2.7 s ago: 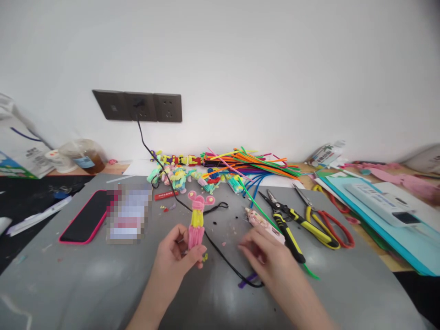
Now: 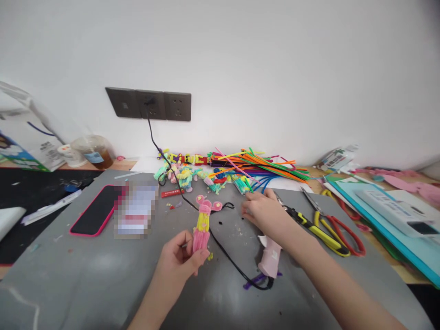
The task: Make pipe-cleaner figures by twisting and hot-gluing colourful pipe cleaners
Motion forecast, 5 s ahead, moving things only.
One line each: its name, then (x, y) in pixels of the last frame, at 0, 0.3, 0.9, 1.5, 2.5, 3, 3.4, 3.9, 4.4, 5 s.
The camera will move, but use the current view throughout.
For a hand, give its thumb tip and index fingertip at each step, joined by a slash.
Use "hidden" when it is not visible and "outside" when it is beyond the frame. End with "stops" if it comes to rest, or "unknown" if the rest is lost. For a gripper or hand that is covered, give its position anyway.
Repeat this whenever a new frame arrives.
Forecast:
pink and yellow pipe-cleaner figure: (203, 225) (204, 226) (207, 227) (212, 229) (200, 224) (199, 223) (198, 223) (205, 228) (205, 230) (204, 224)
tiny black bead: (243, 218) (242, 218) (245, 212) (220, 222) (205, 214) (203, 213) (203, 214) hidden hidden (208, 216)
tiny black bead: (220, 223) (220, 223) (220, 223) (220, 223) (220, 223) (220, 222) (221, 219) (209, 217) (207, 218) (202, 215)
left hand: (210, 245)/(187, 256) (207, 245)/(187, 256) (212, 247)/(189, 257) (216, 252)/(194, 260) (204, 242)/(183, 253) (202, 242)/(182, 253) (201, 241)/(181, 253) (211, 248)/(189, 256) (211, 250)/(189, 258) (208, 244)/(189, 249)
right hand: (245, 208)/(246, 216) (245, 210)/(246, 219) (250, 207)/(250, 215) (229, 217)/(228, 227) (250, 205)/(248, 209) (226, 218)/(224, 224) (229, 216)/(226, 223) (218, 209)/(216, 219) (214, 209)/(214, 221) (301, 220)/(304, 214)

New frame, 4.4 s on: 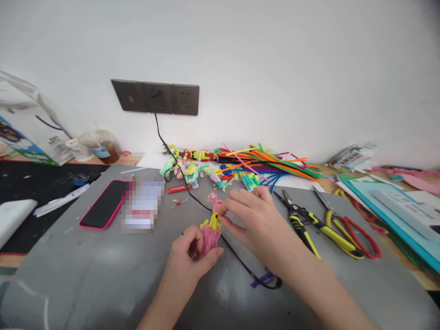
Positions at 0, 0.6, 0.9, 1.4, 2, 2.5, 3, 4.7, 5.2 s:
pink and yellow pipe-cleaner figure: (213, 227) (212, 222) (203, 217) (194, 183) (229, 215) (230, 220) (182, 206) (174, 225) (175, 226)
pink hot glue gun: (285, 240) (285, 240) (285, 240) (290, 246) (308, 280) (308, 280) (284, 240) hidden hidden
long translucent glue stick: (133, 170) (133, 170) (133, 170) (133, 170) (133, 170) (133, 170) (133, 170) (133, 170) (113, 163)
tiny black bead: hidden (216, 213) (205, 206) hidden hidden hidden hidden hidden hidden
tiny black bead: (217, 215) (210, 212) (199, 205) hidden hidden hidden hidden hidden hidden
left hand: (219, 248)/(197, 255) (216, 241)/(197, 246) (207, 231)/(196, 222) (202, 193)/(193, 188) (224, 226)/(217, 217) (225, 231)/(219, 222) (182, 217)/(178, 218) (176, 240)/(169, 245) (143, 166)/(140, 160)
right hand: (224, 207)/(223, 219) (319, 220)/(323, 215) (302, 264)/(296, 262) (273, 273)/(259, 257) (273, 220)/(274, 195) (255, 222)/(266, 185) (273, 268)/(261, 260) unknown

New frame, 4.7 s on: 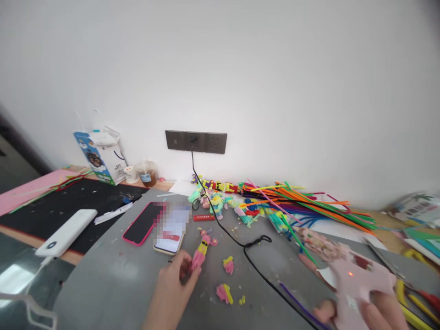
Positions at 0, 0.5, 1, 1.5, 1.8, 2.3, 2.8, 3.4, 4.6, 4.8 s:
pink and yellow pipe-cleaner figure: (201, 251) (203, 253) (203, 253) (203, 253) (203, 253) (203, 253) (203, 253) (203, 254) (247, 231) (250, 231)
pink hot glue gun: hidden hidden (339, 267) (278, 249) (282, 250) (279, 248) (288, 243) (365, 276) (305, 283) (299, 283)
long translucent glue stick: (166, 195) (155, 187) (143, 178) (196, 244) (221, 285) (261, 328) (241, 307) outside outside outside
left hand: (201, 269)/(194, 273) (177, 191)/(175, 185) (143, 186)/(135, 194) (220, 206)/(221, 244) (245, 228)/(245, 267) (277, 257)/(275, 284) (275, 262)/(264, 287) (202, 268)/(196, 271) (236, 238)/(231, 239) (237, 242)/(233, 239)

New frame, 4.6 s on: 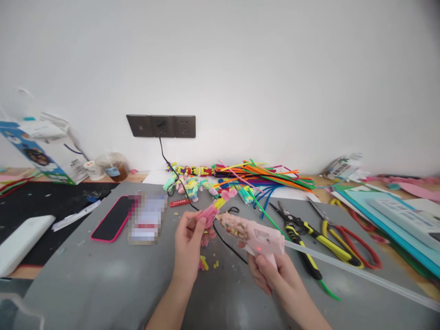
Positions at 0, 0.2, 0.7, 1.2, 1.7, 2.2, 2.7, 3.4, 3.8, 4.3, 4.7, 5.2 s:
pink and yellow pipe-cleaner figure: (215, 208) (217, 207) (217, 208) (219, 209) (217, 209) (218, 208) (216, 208) (201, 213) (187, 210) (190, 211) (188, 214) (196, 215)
pink hot glue gun: (260, 239) (255, 240) (262, 238) (261, 240) (260, 240) (263, 238) (263, 242) (277, 230) (288, 240) (276, 231) stops
long translucent glue stick: (357, 272) (356, 274) (357, 277) (358, 282) (356, 284) (356, 279) (358, 286) (348, 238) (363, 283) (336, 255) stops
small pink and yellow pipe-cleaner limb: (203, 263) (203, 263) (203, 263) (203, 263) (203, 263) (203, 263) (203, 263) (203, 263) (203, 263) (203, 263) (200, 262) (219, 240)
left hand: (205, 216)/(203, 218) (206, 219)/(204, 217) (206, 220)/(204, 218) (210, 221)/(206, 220) (209, 220)/(205, 220) (208, 222)/(204, 220) (206, 221)/(202, 219) (187, 219)/(186, 213) (185, 226)/(179, 223) (194, 228)/(185, 230) (191, 231)/(182, 233) (197, 229)/(189, 231)
right hand: (256, 253)/(253, 266) (252, 255)/(241, 260) (255, 253)/(244, 257) (251, 257)/(249, 269) (251, 258)/(247, 268) (254, 254)/(254, 270) (252, 260)/(251, 267) (273, 236)/(277, 260) (281, 257)/(289, 253) (259, 244)/(262, 248) (203, 262)/(202, 258) (221, 239)/(220, 237)

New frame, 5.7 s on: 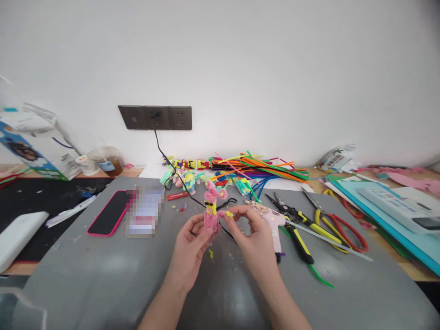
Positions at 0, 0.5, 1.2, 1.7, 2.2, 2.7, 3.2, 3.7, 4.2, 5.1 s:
pink and yellow pipe-cleaner figure: (211, 211) (212, 211) (216, 214) (220, 217) (223, 216) (225, 215) (205, 206) (206, 206) (213, 205) (215, 206)
pink hot glue gun: (273, 221) (273, 221) (273, 221) (273, 221) (273, 221) (273, 221) (271, 221) (291, 211) (292, 215) (256, 230)
long translucent glue stick: (330, 241) (330, 241) (330, 241) (330, 241) (330, 241) (330, 241) (328, 241) (343, 243) (376, 246) (350, 264)
small pink and yellow pipe-cleaner limb: (226, 214) (226, 215) (225, 218) (226, 221) (229, 223) (231, 226) (211, 213) (210, 213) hidden hidden
tiny black bead: hidden (214, 204) (219, 208) (225, 212) (230, 211) (231, 209) hidden hidden hidden hidden
tiny black bead: hidden (209, 204) (213, 208) (219, 212) (225, 210) (227, 208) hidden hidden hidden hidden
left hand: (214, 226)/(209, 217) (217, 227)/(213, 221) (219, 231)/(209, 228) (221, 235)/(213, 233) (215, 233)/(216, 225) (218, 234)/(218, 228) (205, 219)/(204, 213) (204, 219)/(200, 209) (205, 219)/(200, 210) (206, 222)/(204, 216)
right hand: (226, 215)/(227, 217) (227, 218)/(229, 221) (225, 225)/(222, 218) (224, 229)/(225, 225) (227, 230)/(229, 221) (228, 230)/(226, 225) (271, 230)/(280, 239) (280, 220)/(286, 226) (282, 227)/(265, 227) (244, 242)/(247, 260)

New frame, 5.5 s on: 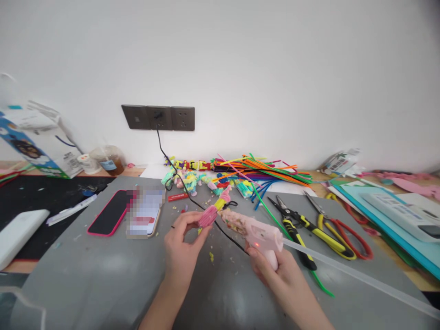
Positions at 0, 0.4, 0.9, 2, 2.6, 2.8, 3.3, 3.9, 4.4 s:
pink and yellow pipe-cleaner figure: (217, 207) (214, 208) (214, 207) (176, 199) (180, 204) (191, 205) (203, 208) (219, 218) (221, 220)
pink hot glue gun: (259, 235) (258, 238) (264, 232) (269, 224) stops
long translucent glue stick: (357, 274) (357, 280) (360, 277) (326, 244) stops
small pink and yellow pipe-cleaner limb: hidden hidden hidden (183, 208) (188, 213) (196, 216) (207, 220) hidden hidden
small pink and yellow pipe-cleaner limb: hidden hidden hidden (203, 234) (216, 236) (232, 239) (236, 239) (226, 242) (217, 237)
left hand: (206, 226)/(203, 219) (205, 226)/(201, 220) (206, 226)/(198, 222) (173, 220)/(174, 206) (177, 217)/(175, 212) (187, 219)/(184, 215) (196, 224)/(192, 219) (210, 238)/(202, 233) (211, 242)/(204, 239)
right hand: (244, 247)/(254, 266) (244, 252)/(256, 270) (251, 245)/(260, 266) (208, 236)/(202, 234) (219, 235)/(217, 238) (231, 236)/(229, 230) (236, 240)/(234, 242) (226, 247)/(228, 248) (220, 240)/(220, 242)

